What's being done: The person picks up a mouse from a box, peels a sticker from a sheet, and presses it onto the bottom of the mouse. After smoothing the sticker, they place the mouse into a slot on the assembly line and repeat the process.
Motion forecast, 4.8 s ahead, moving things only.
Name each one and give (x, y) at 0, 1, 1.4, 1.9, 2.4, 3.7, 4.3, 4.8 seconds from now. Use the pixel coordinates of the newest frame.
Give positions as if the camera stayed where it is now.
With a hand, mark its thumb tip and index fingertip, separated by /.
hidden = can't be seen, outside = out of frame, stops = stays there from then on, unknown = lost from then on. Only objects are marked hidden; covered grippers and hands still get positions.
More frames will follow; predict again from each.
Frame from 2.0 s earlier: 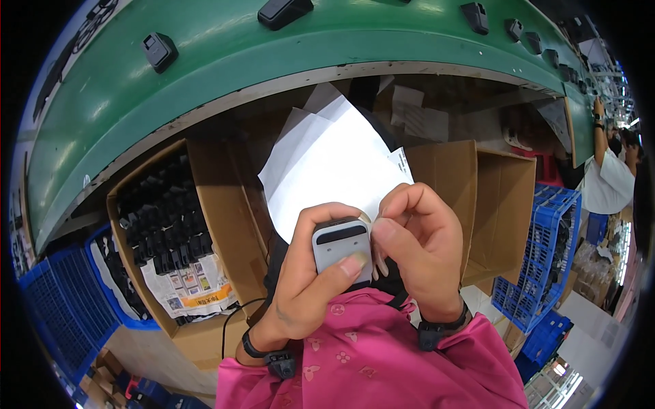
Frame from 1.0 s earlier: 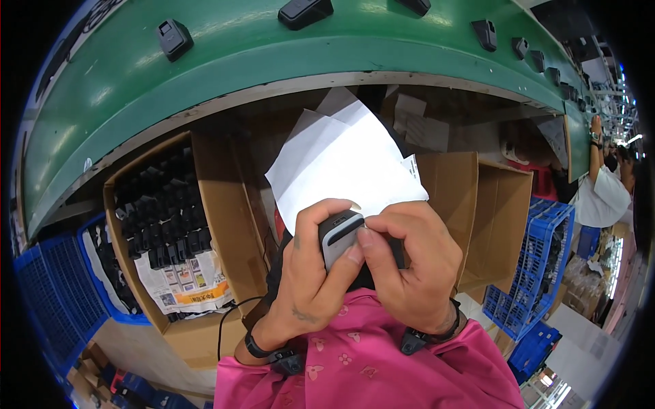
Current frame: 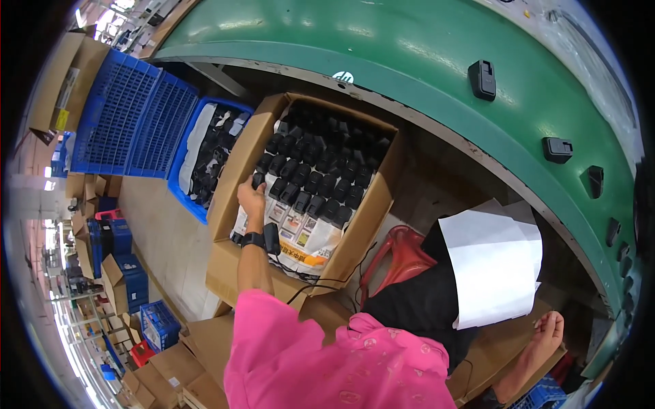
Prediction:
black mouse with grey base: (482, 80) (468, 61) (501, 293) (512, 282) (512, 281) (507, 320) stops
white sticker sheets: (493, 262) (496, 271) (503, 267) (525, 273) stops
left hand: (266, 184)/(255, 177) (485, 75)/(469, 43) (504, 302)/(523, 274) (522, 292)/(529, 269) (523, 292)/(529, 265) (516, 326)/(525, 306) stops
right hand: (555, 313)/(552, 314) (510, 320)/(521, 309) (496, 309)/(507, 313) (499, 316)/(510, 311) (496, 318)/(503, 317) (534, 326)/(533, 323) (532, 323)/(530, 321) (529, 319)/(529, 321)

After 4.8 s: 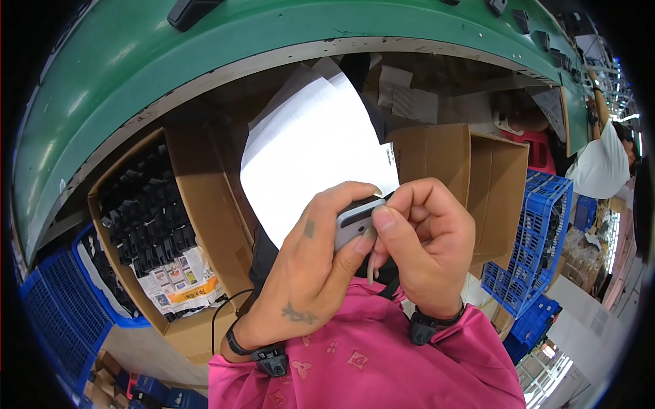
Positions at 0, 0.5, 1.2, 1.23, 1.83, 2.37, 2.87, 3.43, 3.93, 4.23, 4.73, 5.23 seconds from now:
black mouse with grey base: (358, 225) (340, 225) (303, 177) (306, 176) (308, 175) (308, 225) (347, 249) (347, 247) (343, 243) (340, 243) (337, 242) (329, 240)
black strip sticker: (357, 217) (335, 203) (268, 196) (273, 194) (309, 213) hidden hidden hidden hidden hidden hidden hidden
black strip sticker: hidden hidden (303, 251) (303, 251) (304, 256) (362, 260) (355, 261) (346, 256) (341, 250) (337, 250) (334, 245) (324, 225)
left hand: (365, 240)/(362, 195) (355, 228)/(344, 180) (316, 191)/(312, 142) (316, 186)/(309, 139) (288, 192)/(303, 138) (341, 236)/(324, 183) (367, 263)/(348, 209) (363, 260)/(346, 212) (361, 256)/(340, 210) (358, 255)/(337, 210) (353, 254)/(331, 207) (336, 253)/(332, 206)
right hand: (384, 212)/(392, 211) (384, 216)/(376, 220) (347, 238)/(353, 216) (334, 247)/(338, 224) (324, 253)/(328, 250) (394, 252)/(404, 245) (395, 259)/(399, 240) (388, 253)/(389, 234) (382, 239)/(385, 229) (376, 237)/(379, 228) (368, 233)/(372, 224) (383, 208)/(381, 209)

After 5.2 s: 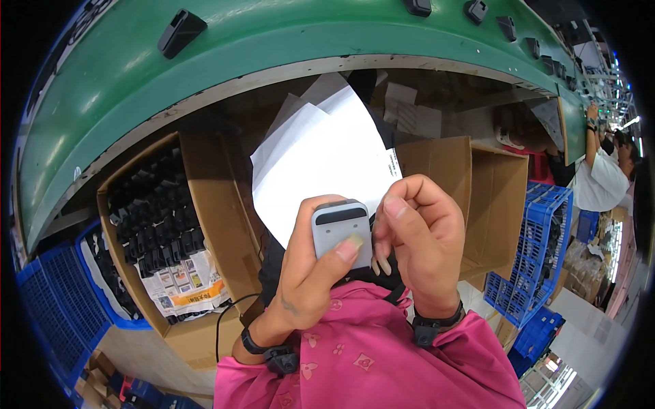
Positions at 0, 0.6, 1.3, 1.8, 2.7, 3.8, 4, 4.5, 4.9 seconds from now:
black mouse with grey base: (342, 234) (161, 232) (144, 275) hidden hidden hidden hidden hidden hidden
black mouse with grey base: (181, 34) (181, 34) (181, 34) (181, 34) (382, 201) (380, 239) (380, 239) (376, 242) (365, 235)
black strip sticker: (340, 216) (148, 224) hidden hidden hidden hidden hidden hidden hidden
black strip sticker: hidden hidden hidden hidden hidden (389, 235) (389, 234) (386, 236) (363, 218)
left hand: (349, 244)/(345, 204) (151, 236)/(162, 230) (148, 275)/(138, 273) (109, 244)/(104, 242) (401, 221)/(380, 173) (396, 248)/(384, 204) (396, 246)/(383, 203) (391, 251)/(379, 207) (372, 230)/(365, 196)
right hand: (392, 202)/(390, 205) (427, 170)/(422, 172) (461, 175)/(457, 178) (451, 188)/(447, 189) (397, 202)/(402, 187) (417, 238)/(418, 229) (417, 236)/(417, 228) (408, 230)/(416, 227) (410, 230)/(408, 235)

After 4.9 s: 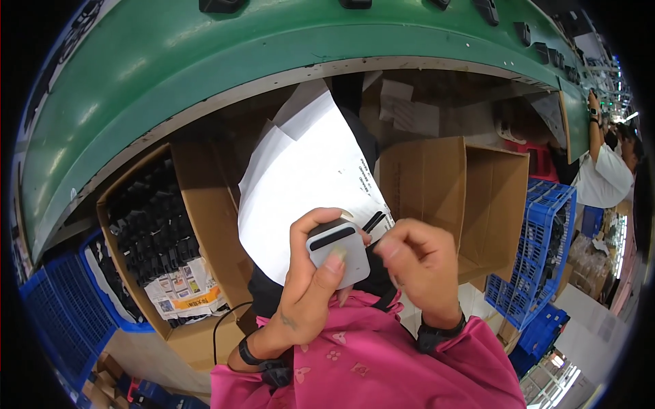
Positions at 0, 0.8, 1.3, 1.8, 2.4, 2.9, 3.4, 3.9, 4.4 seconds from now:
black mouse with grey base: (339, 253) (284, 212) (298, 198) (335, 258) (338, 260) (332, 260) stops
black strip sticker: (332, 238) (289, 245) (305, 229) hidden hidden hidden hidden hidden hidden
left hand: (338, 252)/(337, 214) (279, 216)/(287, 191) (287, 209)/(290, 178) (345, 284)/(325, 218) (347, 284)/(331, 223) (341, 282)/(324, 225) stops
right hand: (384, 249)/(384, 253) (342, 260)/(345, 238) (344, 257)/(347, 253) (369, 267)/(373, 256) (365, 266)/(365, 253) (355, 261)/(356, 251) (353, 258)/(359, 251) (356, 265)/(363, 257) (361, 268)/(362, 256)

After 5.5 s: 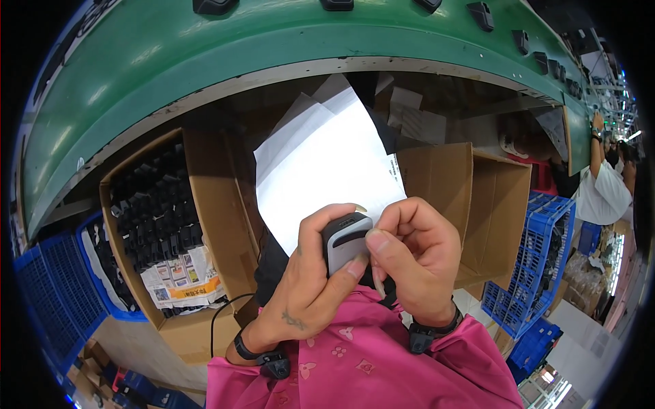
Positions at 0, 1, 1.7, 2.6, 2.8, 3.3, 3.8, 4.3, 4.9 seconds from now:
black mouse with grey base: (347, 242) (340, 238) (165, 231) hidden hidden hidden hidden hidden hidden
black mouse with grey base: (215, 5) (215, 5) (215, 5) (215, 5) (215, 5) (172, 40) (311, 174) (334, 209) (348, 224)
white sticker sheets: (327, 167) (327, 167) (327, 167) (327, 167) (326, 181) (311, 170) (325, 167) stops
black strip sticker: (350, 237) (338, 221) hidden hidden hidden hidden hidden hidden hidden
black strip sticker: hidden hidden hidden hidden hidden hidden hidden (409, 233) (344, 210)
left hand: (357, 263)/(346, 207) (348, 255)/(343, 203) (174, 236)/(152, 228) (166, 189)/(151, 180) outside (172, 41)/(169, 18) (313, 181)/(306, 151) (345, 220)/(337, 175) (353, 228)/(350, 185)
right hand: (380, 235)/(379, 230) (384, 211)/(386, 215) (414, 190)/(410, 197) (432, 215)/(428, 215) (400, 231)/(411, 214) (352, 212)/(368, 189) (375, 210)/(383, 204) (421, 245)/(422, 242) (370, 210)/(375, 205)

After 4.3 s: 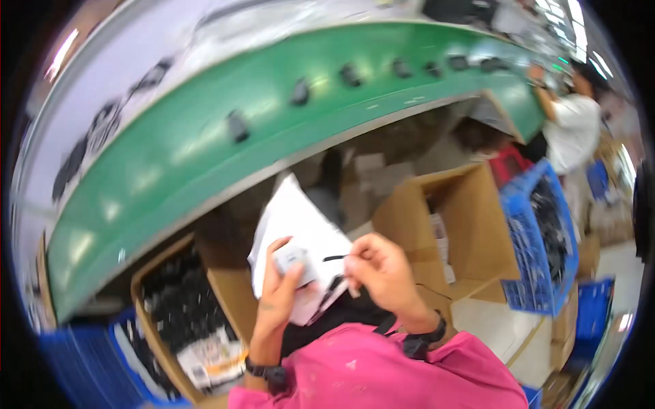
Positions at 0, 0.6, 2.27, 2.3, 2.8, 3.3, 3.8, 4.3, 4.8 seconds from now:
black mouse with grey base: (295, 265) (298, 266) (298, 270) (298, 271) (289, 274) (298, 286) (303, 292) (306, 269) (287, 247)
black strip sticker: (335, 258) (286, 257) (288, 261) (288, 262) (272, 257) (280, 282) (283, 288) (298, 292) (286, 267)
left hand: (298, 267)/(288, 243) (295, 266)/(291, 244) (299, 273)/(289, 247) (298, 273)/(288, 248) (280, 261)/(277, 244) (286, 276)/(285, 256) (286, 281)/(289, 265) (297, 268)/(308, 242) (283, 237)/(293, 227)
right hand: (346, 262)/(348, 261) (297, 251)/(301, 248) (296, 252)/(306, 250) (297, 251)/(308, 249) (301, 282)/(307, 271) (307, 293)/(314, 279) (313, 299)/(319, 287) (333, 264)/(332, 253) (341, 261)/(345, 251)

